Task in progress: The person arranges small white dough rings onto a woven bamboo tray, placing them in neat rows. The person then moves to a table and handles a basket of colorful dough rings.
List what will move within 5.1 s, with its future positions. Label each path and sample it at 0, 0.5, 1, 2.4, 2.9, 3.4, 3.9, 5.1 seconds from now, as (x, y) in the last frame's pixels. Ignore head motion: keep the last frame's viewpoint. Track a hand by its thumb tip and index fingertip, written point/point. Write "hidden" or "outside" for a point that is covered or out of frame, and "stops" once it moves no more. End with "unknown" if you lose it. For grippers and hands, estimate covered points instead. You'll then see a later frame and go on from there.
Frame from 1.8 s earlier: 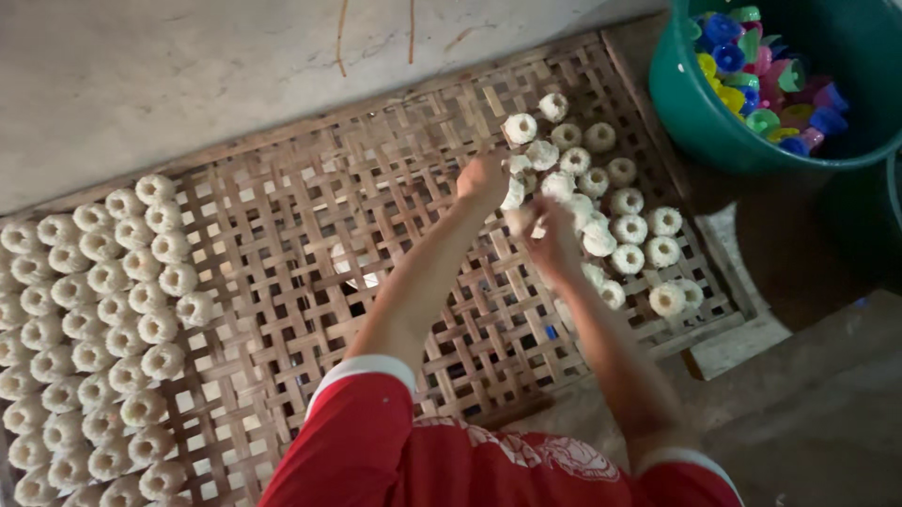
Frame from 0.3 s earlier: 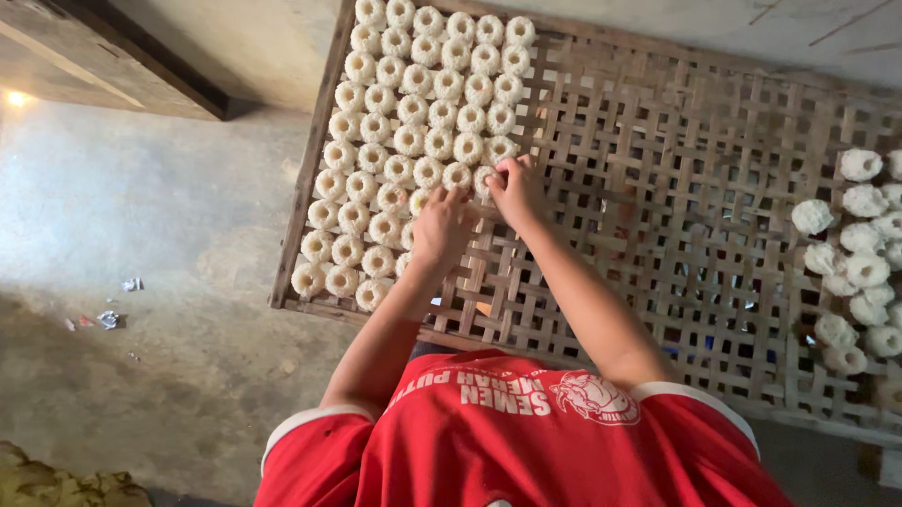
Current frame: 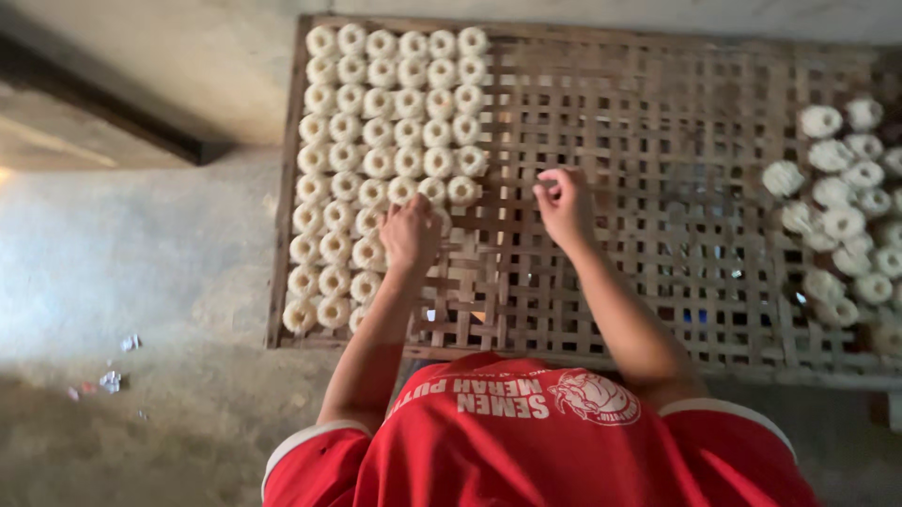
white dough ring: (462, 190) (462, 190) (462, 190) (462, 190) (462, 190) (493, 211) (496, 210) (485, 219)
white dough ring: (437, 221) (463, 208) (461, 241) (461, 241) (466, 247) (458, 243) stops
white dough ring: hidden hidden outside (496, 254) (496, 248) (489, 251) stops
white dough ring: hidden (897, 198) (897, 198) (468, 292) (461, 276) stops
white dough ring: hidden hidden hidden (792, 200) (792, 200) (792, 200) (792, 200) (780, 181)
left hand: (434, 216)/(427, 214) (458, 197)/(446, 178) (810, 156)/(817, 139) (465, 285)/(445, 275) (463, 243)/(443, 233) (460, 202)/(452, 197) (454, 198)/(449, 198) (618, 230)/(617, 208)
right hand: (536, 184)/(544, 178) (798, 151)/(799, 154) (849, 192)/(879, 180) (491, 242)/(501, 233) (500, 235)/(507, 232) (490, 204)/(500, 199) (493, 200)/(503, 196) (775, 174)/(801, 158)

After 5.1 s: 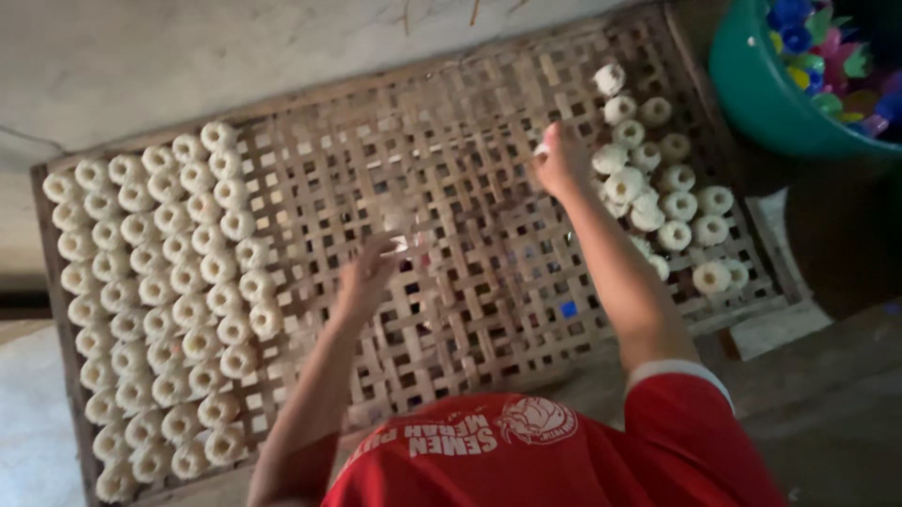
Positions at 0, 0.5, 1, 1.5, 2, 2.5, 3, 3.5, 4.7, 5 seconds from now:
white dough ring: (620, 110) (631, 118) (490, 209) (271, 367) (265, 362) (266, 455) stops
white dough ring: (545, 152) (517, 231) (466, 273) (267, 384) (278, 371) (282, 415) stops
white dough ring: hidden hidden hidden hidden hidden (643, 238) (685, 298) (472, 419) outside outside
white dough ring: hidden hidden hidden hidden hidden (600, 184) (570, 216) (301, 469) outside outside
left hand: (396, 257)/(393, 236) (502, 232)/(499, 211) (462, 279)/(449, 260) (251, 402)/(238, 393) (264, 377)/(252, 374) (478, 289)/(482, 274) (563, 232)/(561, 204) (320, 455)/(299, 436) (255, 499)/(247, 486) (262, 501)/(255, 488)
right hand: (535, 149)/(546, 128) (630, 115)/(651, 100) (508, 190)/(513, 177) (298, 339)/(303, 328) (296, 334)/(305, 332) (623, 235)/(623, 223) (674, 283)/(680, 272) (495, 372)/(492, 360) (291, 452)/(284, 440) (347, 422)/(343, 416)

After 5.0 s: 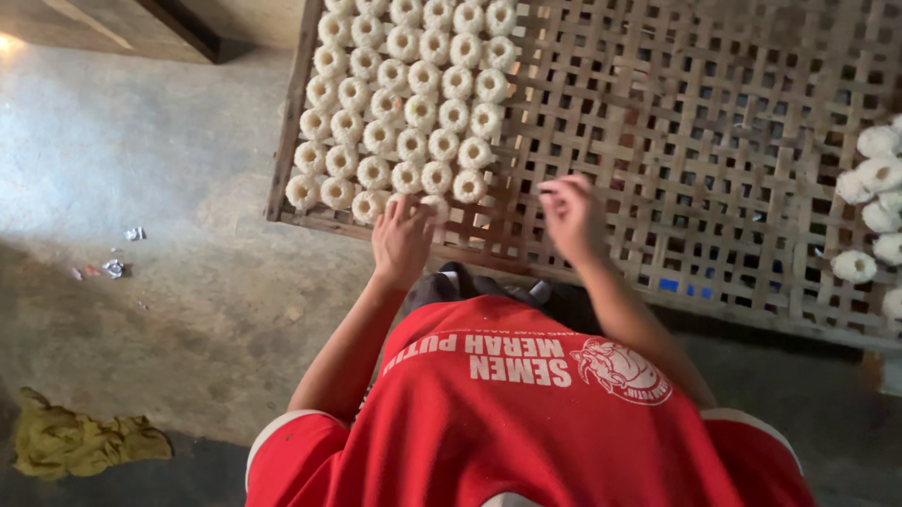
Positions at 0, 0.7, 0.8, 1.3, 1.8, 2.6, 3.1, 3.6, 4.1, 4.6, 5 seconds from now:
white dough ring: (433, 210) (436, 230) (436, 233) (439, 249) (438, 257) (466, 268) (466, 268) (466, 268) (466, 268) hidden hidden
white dough ring: (853, 266) (862, 295) (843, 293) (474, 248) (471, 248) (433, 263) (408, 274) (408, 274) (408, 274) hidden hidden
white dough ring: outside outside outside outside outside outside outside outside (727, 58) (470, 7) (476, 6)
white dough ring: hidden hidden hidden hidden hidden hidden outside outside (812, 117) (535, 36) (511, 17)
left hand: (433, 228)/(432, 214) (425, 196)/(423, 187) (414, 205)/(411, 189) (431, 254)/(432, 238) (435, 255)/(437, 238) (530, 271)/(538, 254) (683, 240)/(696, 226) outside (718, 70)/(719, 40) (469, 2)/outside outside
right hand: (544, 194)/(542, 187) (858, 289)/(879, 298) (846, 290)/(869, 291) (481, 239)/(486, 232) (479, 239)/(483, 231) (707, 215)/(715, 203) (888, 233)/(897, 226) outside (805, 116)/(841, 100) (543, 28)/(554, 14) (515, 5)/(525, 3)

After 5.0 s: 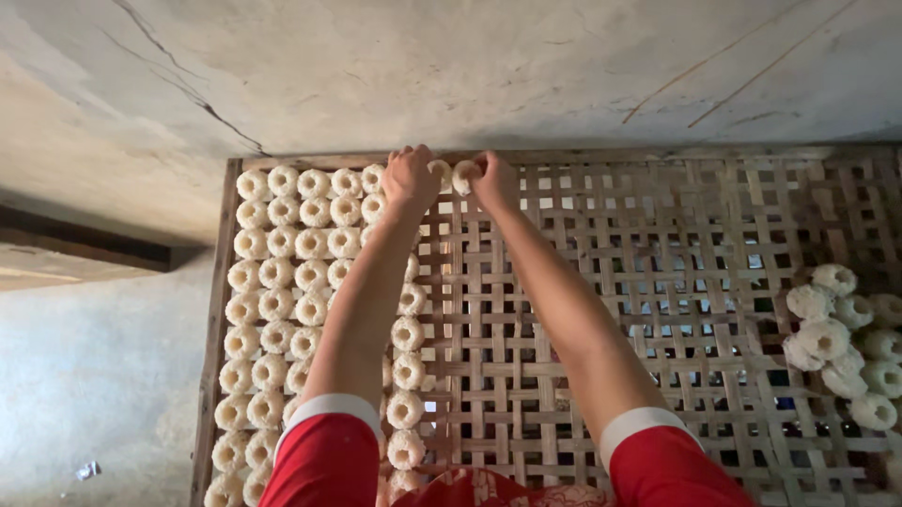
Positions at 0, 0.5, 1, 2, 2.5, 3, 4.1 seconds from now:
white dough ring: (437, 175) (429, 228) stops
white dough ring: (467, 176) (462, 225) stops
white dough ring: hidden outside (841, 280) (430, 245) (437, 239) (426, 257) (426, 257)
white dough ring: hidden outside (882, 302) (461, 238) (464, 235) (456, 255) (456, 255)
left hand: (436, 168)/(429, 159) (557, 192)/(559, 177) (837, 277)/(840, 248) (428, 231)/(420, 224) (438, 231)/(421, 220) (627, 263)/(631, 249) (616, 331)/(616, 307)
right hand: (467, 166)/(474, 163) (664, 194)/(666, 180) (848, 294)/(864, 289) (463, 225)/(475, 219) (459, 226)/(473, 212) (789, 266)/(797, 256) (653, 295)/(662, 283)

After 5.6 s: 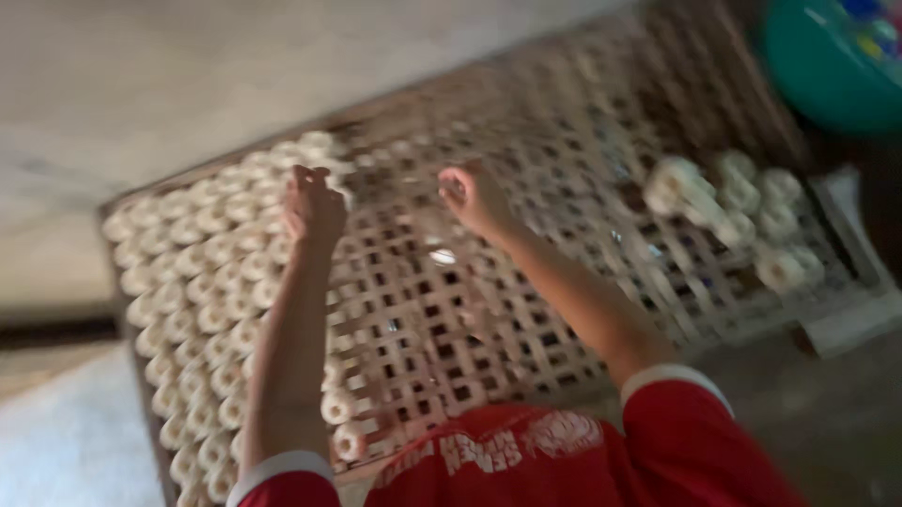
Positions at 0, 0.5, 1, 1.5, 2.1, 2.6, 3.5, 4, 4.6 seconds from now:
white dough ring: hidden (634, 181) (463, 217) (337, 275) (329, 265) (343, 297) stops
white dough ring: hidden (706, 177) (536, 202) (366, 264) stops
white dough ring: hidden hidden hidden hidden hidden (665, 221) (423, 293) (356, 330) (364, 301)
white dough ring: hidden hidden hidden hidden hidden (681, 193) (478, 259) (391, 303) (399, 324)
left hand: (342, 191)/(329, 174) (646, 199)/(640, 166) (463, 218)/(447, 207) (330, 276)/(315, 275) (334, 252)/(305, 242) (622, 216)/(611, 207) (433, 295)/(413, 283) (356, 317)/(342, 318) (373, 291)/(352, 279)
right hand: (443, 191)/(446, 179) (708, 181)/(723, 158) (538, 201)/(544, 187) (369, 254)/(375, 246) (379, 241)/(387, 222) (682, 179)/(699, 185) (483, 253)/(480, 236) (396, 290)/(397, 284) (424, 279)/(423, 261)

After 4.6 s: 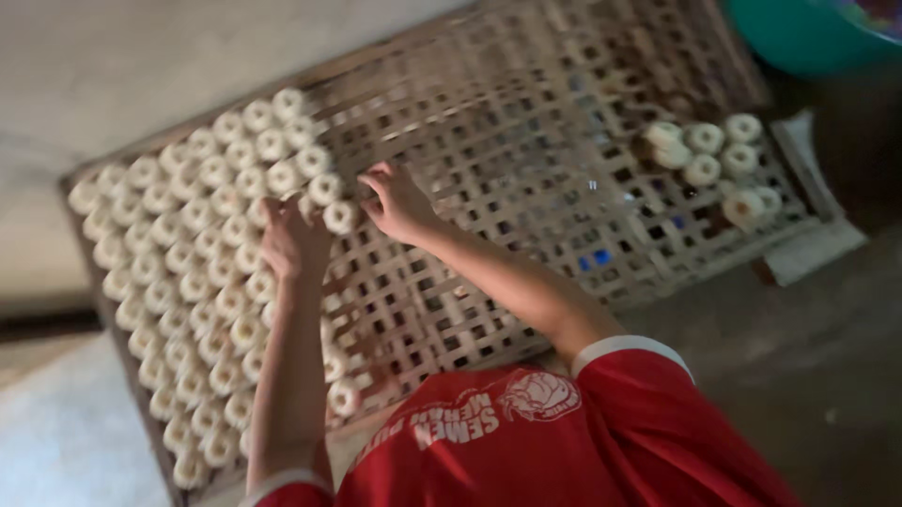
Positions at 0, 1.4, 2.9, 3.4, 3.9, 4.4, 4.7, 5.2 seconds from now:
white dough ring: (310, 225) (328, 305) (328, 305) (328, 305) (328, 305) (328, 305) (328, 305) hidden
white dough ring: hidden (421, 256) (343, 345) stops
white dough ring: hidden (472, 231) (373, 328) stops
white dough ring: hidden (674, 198) (674, 198) (673, 202) (420, 354) (362, 414) (366, 407) (368, 338)
white dough ring: hidden (743, 195) (765, 165) (784, 171) (478, 339) (386, 409) (391, 405) (396, 319)
left hand: (319, 214)/(295, 203) (432, 262)/(406, 250) (625, 227)/(632, 208) (679, 214)/(665, 188) (423, 363)/(406, 351) (361, 412)/(348, 409) (361, 399)/(346, 392) (429, 344)/(415, 330)
right hand: (373, 201)/(371, 182) (480, 228)/(483, 214) (739, 170)/(758, 151) (753, 166)/(772, 160) (476, 316)/(476, 309) (394, 379)/(397, 370) (395, 374)/(402, 363) (633, 246)/(634, 240)

